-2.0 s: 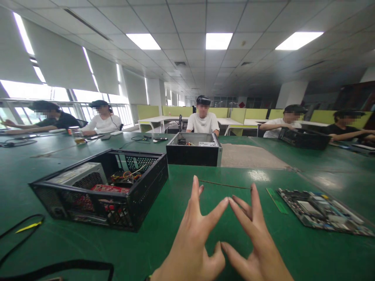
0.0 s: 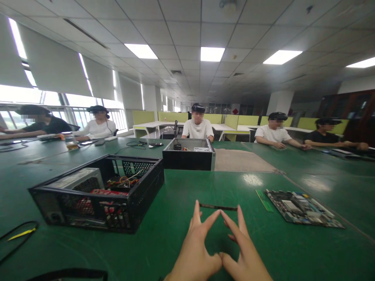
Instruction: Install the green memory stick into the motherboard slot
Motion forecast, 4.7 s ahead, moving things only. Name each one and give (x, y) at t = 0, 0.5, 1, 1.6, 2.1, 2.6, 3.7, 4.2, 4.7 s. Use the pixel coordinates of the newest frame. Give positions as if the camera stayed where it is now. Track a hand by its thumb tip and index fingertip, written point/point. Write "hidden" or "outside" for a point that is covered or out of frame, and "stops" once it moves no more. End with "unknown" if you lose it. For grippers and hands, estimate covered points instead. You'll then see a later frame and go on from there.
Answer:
green memory stick with white label: (218, 208) (217, 215) (218, 218) (218, 217) (218, 219) (218, 222) (215, 229) (214, 242) (214, 250)
left hand: (214, 261)/(217, 214) (212, 272)/(216, 220) (211, 274)/(216, 222) (214, 269)/(216, 220) (214, 273)/(216, 224) (212, 276)/(216, 230) (211, 275)/(211, 235) outside/(210, 243) outside/(212, 248)
right hand: (226, 255)/(221, 214) (227, 263)/(220, 217) (226, 264)/(221, 220) (227, 264)/(221, 220) (225, 267)/(220, 224) (224, 270)/(219, 230) (218, 267)/(216, 235) (216, 279)/(215, 244) unknown

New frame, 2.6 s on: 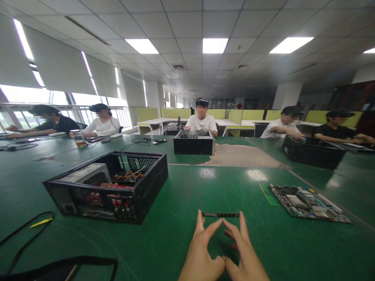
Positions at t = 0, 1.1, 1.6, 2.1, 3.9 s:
green memory stick with white label: (220, 215) (218, 221) (217, 233) (217, 240) (212, 249)
left hand: (214, 265)/(219, 222) (214, 264)/(214, 226) (213, 276)/(213, 235) (213, 280)/(215, 239) outside/(213, 247)
right hand: (227, 259)/(222, 223) (221, 256)/(219, 227) (218, 268)/(218, 235) unknown

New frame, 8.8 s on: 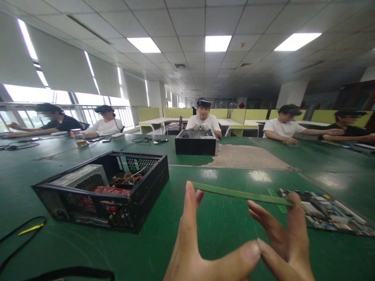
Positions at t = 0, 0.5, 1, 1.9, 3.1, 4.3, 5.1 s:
green memory stick with white label: (241, 194) (242, 195) (242, 191) (231, 191) hidden (219, 236) (225, 243)
motherboard: (325, 212) (325, 212) (325, 212) (325, 212) (325, 212) (325, 211) outside
left hand: (222, 239)/(181, 189) (228, 242)/(182, 190) (224, 229)/(189, 184) (219, 235)/(191, 194) (185, 207)/(182, 226) (208, 254)/(210, 239) (214, 253)/(213, 250)
right hand: (243, 239)/(285, 198) (245, 243)/(286, 200) (254, 228)/(287, 194) (237, 233)/(254, 199) (194, 182)/(195, 177) (279, 197)/(285, 194) (238, 235)/(234, 231)

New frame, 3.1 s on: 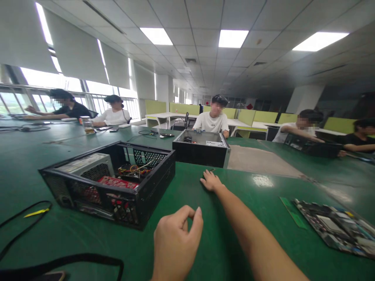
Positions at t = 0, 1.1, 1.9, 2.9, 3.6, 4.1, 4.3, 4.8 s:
green memory stick with white label: hidden (230, 244) (239, 256) (233, 255) (221, 246) (217, 241) (215, 234) (219, 276)
green memory stick: (294, 213) (294, 213) (294, 213) (294, 213) (294, 213) (294, 213) (294, 213) (255, 226)
motherboard: (340, 229) (352, 231) outside outside outside outside outside outside
left hand: (199, 212)/(195, 232) (218, 263)/(219, 246) (227, 265)/(226, 262) (226, 263)/(233, 261) (224, 246)/(221, 239) (223, 239)/(220, 243) (219, 242)/(217, 248) outside
right hand: (202, 181)/(203, 176) (294, 208)/(300, 205) (256, 249)/(249, 243) (259, 258)/(251, 234) (265, 241)/(266, 232) (267, 245)/(265, 239) (266, 234)/(263, 224) (270, 240)/(269, 238)

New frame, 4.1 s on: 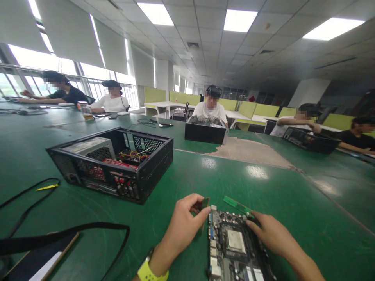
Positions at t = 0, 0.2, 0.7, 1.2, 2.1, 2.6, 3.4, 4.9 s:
green memory stick with white label: (204, 211) (204, 206) (205, 238) (205, 213) hidden hidden hidden hidden
green memory stick: (237, 205) (237, 205) (240, 205) (239, 201) (234, 219) (230, 214) (235, 219) hidden
motherboard: (237, 250) (237, 249) (242, 256) (241, 255) (241, 255) (241, 255) (237, 256) (231, 258)
left hand: (209, 209)/(207, 212) (207, 212)/(204, 216) (206, 246)/(204, 245) (210, 219)/(206, 223) (230, 213)/(228, 207) (219, 211)/(222, 211) (223, 214)/(223, 214) (216, 251)/(207, 242)
right hand: (248, 218)/(247, 215) (249, 211)/(247, 204) (252, 215)/(251, 215) (251, 206)/(250, 206) (229, 198)/(233, 194) (241, 222)/(240, 223) (248, 228)/(244, 228) unknown

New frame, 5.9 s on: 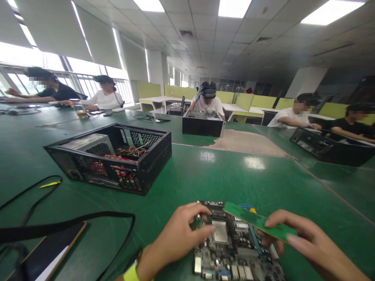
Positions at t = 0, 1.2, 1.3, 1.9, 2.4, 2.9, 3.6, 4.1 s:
green memory stick with white label: hidden (203, 200) (204, 199) (194, 189) (185, 181) (187, 182) (230, 221) (256, 212)
green memory stick: hidden (222, 206) (220, 205) (221, 205) (218, 205) (270, 176) hidden hidden
motherboard: (233, 244) (230, 240) (230, 240) (230, 240) (232, 239) (288, 196) (308, 185) (308, 185)
left hand: (213, 236)/(212, 222) (205, 203)/(204, 204) (204, 202)/(204, 203) (206, 205)/(207, 200) (194, 179)/(192, 186) (195, 180)/(191, 190) (230, 192)/(242, 197) (161, 152)/(147, 155)

